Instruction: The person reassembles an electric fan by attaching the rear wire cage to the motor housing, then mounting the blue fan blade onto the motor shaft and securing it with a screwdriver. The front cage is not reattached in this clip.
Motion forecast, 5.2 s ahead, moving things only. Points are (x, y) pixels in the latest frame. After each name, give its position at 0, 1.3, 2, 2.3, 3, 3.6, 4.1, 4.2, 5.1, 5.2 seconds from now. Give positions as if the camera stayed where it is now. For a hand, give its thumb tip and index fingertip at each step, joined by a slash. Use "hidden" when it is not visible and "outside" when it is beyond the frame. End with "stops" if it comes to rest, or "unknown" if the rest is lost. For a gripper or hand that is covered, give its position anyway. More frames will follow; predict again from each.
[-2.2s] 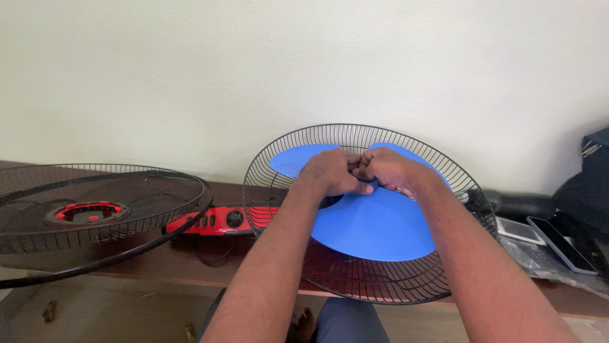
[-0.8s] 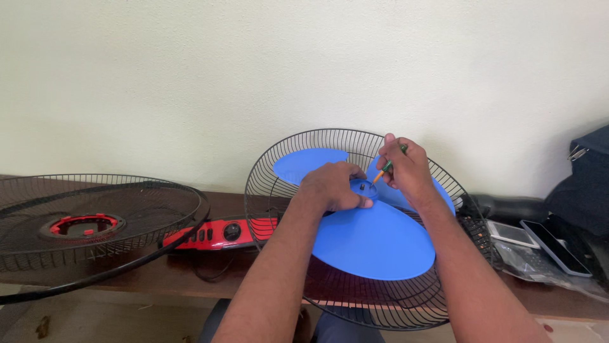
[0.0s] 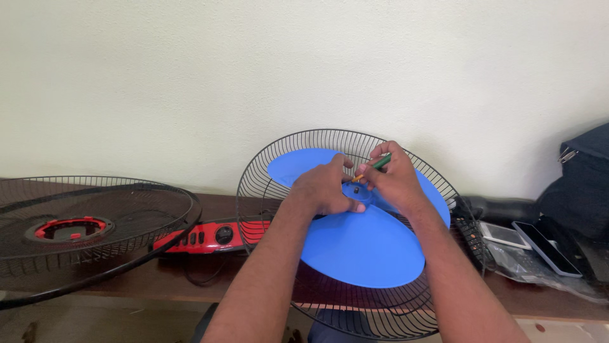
left hand: (360, 213)/(345, 165) (358, 213)/(346, 170) (359, 213)/(345, 173) (358, 212)/(347, 176) (358, 211)/(351, 183) (359, 210)/(351, 182) (359, 211)/(350, 181) (359, 211)/(350, 180) (359, 212)/(346, 173) (358, 212)/(348, 178)
right hand: (361, 167)/(370, 158) (358, 171)/(368, 162) (367, 171)/(384, 153) (368, 161)/(370, 160) (368, 163)/(370, 155) (365, 166)/(367, 150) (367, 168)/(366, 153) (366, 170)/(364, 155) stops

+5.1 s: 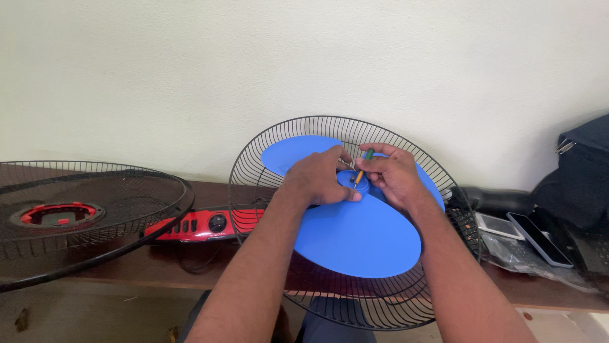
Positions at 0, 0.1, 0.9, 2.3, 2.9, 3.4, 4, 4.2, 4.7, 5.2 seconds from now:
blue three-blade fan propeller: (352, 184) (353, 184) (352, 184) (358, 185) (363, 187) (364, 184) (344, 183) (341, 182) (339, 190) (338, 197)
green and orange screwdriver: (364, 167) (366, 166) (361, 149) (358, 159) (358, 157) (359, 155) (341, 157) (336, 157) (331, 167) (330, 184)
left hand: (357, 202)/(345, 163) (356, 202)/(346, 168) (356, 201)/(343, 167) (350, 194)/(342, 153) (360, 203)/(345, 161) (368, 197)/(341, 163) (299, 172)/(289, 159) (318, 187)/(302, 169) (313, 198)/(293, 180) (313, 212)/(289, 184)
right hand: (363, 162)/(363, 148) (364, 161)/(366, 148) (354, 155)/(357, 166) (363, 176)/(364, 176) (360, 173)/(361, 175) (353, 166)/(360, 176) (339, 177)/(349, 175) (335, 176)/(344, 174) (327, 173)/(337, 169) (321, 178)/(336, 182)

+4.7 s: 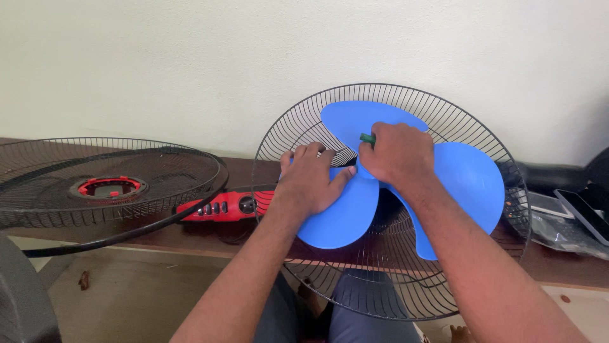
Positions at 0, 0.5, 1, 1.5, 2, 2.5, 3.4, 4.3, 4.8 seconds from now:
blue three-blade fan propeller: (378, 165) (376, 172) (376, 179) (375, 197) (384, 182) (380, 176) (371, 178) (373, 184) (373, 184)
red and black fan body with rear wire cage: (385, 198) (388, 192) (394, 193) (389, 197) (389, 182) (387, 178) (380, 180) stops
green and orange screwdriver: (371, 140) (369, 157) (367, 171) (367, 199) (375, 185) (378, 178) (359, 176) (218, 183) (207, 179)
black front wire cage with red center ring: (108, 184) (108, 184) (108, 184) (108, 184) (108, 184) (108, 184) (108, 184) (27, 186) (18, 178)
left hand: (352, 171)/(331, 154) (351, 185)/(327, 158) (351, 192)/(333, 161) (352, 206)/(338, 171) (354, 191)/(336, 153) (349, 185)/(333, 149) (328, 162)/(321, 148) (202, 195)/(204, 185) (182, 197)/(181, 198)
right hand: (367, 146)/(377, 143) (361, 151)/(375, 155) (361, 163)/(373, 166) (366, 182)/(374, 190) (376, 169)/(382, 177) (364, 169)/(385, 152) (339, 160)/(360, 151) (218, 188)/(220, 186) (211, 186)/(213, 186)

